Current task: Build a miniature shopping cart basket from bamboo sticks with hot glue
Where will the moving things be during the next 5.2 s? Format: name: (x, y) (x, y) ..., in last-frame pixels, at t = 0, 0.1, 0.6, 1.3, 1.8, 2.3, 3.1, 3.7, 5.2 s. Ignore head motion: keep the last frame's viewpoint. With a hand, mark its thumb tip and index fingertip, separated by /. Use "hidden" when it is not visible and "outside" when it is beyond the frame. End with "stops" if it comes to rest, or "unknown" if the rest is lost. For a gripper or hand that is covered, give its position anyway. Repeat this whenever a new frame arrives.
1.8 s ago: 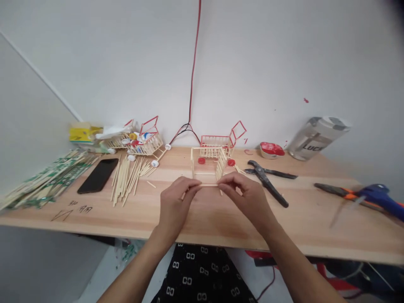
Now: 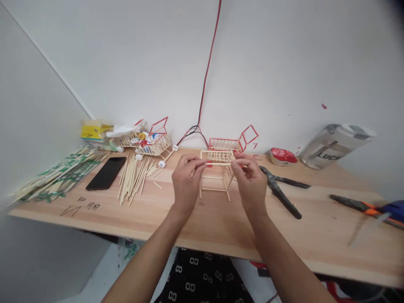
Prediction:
short bamboo stick: (218, 164) (219, 164) (220, 163) (219, 165) (217, 164) (219, 164) (231, 205) stops
left hand: (205, 163)/(209, 161) (205, 163)/(210, 161) (204, 163)/(209, 163) (204, 164)/(209, 162) (204, 165)/(204, 158) (204, 164)/(208, 163) (221, 206)/(226, 206) (227, 207)/(232, 209) (227, 210)/(231, 210)
right hand: (234, 164)/(233, 165) (235, 164)/(233, 163) (236, 166)/(235, 159) (235, 166)/(233, 161) (235, 167)/(232, 162) (235, 167)/(232, 162) (243, 203)/(238, 205) (340, 205)/(339, 195) unknown

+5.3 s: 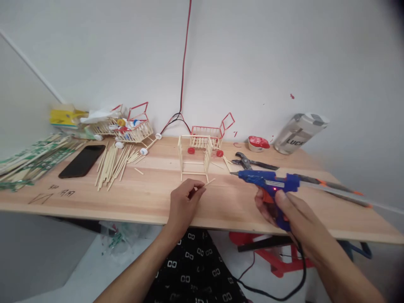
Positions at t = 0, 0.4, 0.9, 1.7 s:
blue hot glue gun: (270, 183) (260, 187) stops
right hand: (274, 191)/(258, 196) (262, 196)/(247, 209) (257, 195)/(250, 211) (257, 197)/(259, 219)

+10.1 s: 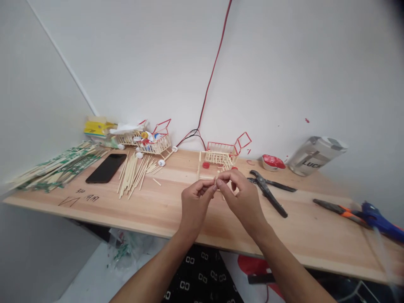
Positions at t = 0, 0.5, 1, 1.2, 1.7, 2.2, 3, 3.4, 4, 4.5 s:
short bamboo stick: (215, 181) (208, 164) stops
left hand: (218, 185)/(219, 184) (199, 172)/(199, 167) (201, 169)/(199, 164) (200, 169)/(199, 164) (200, 169)/(200, 165) (200, 170)/(200, 165) stops
right hand: (219, 181)/(217, 183) (218, 166)/(218, 168) (212, 163)/(215, 166) (212, 163)/(214, 167) stops

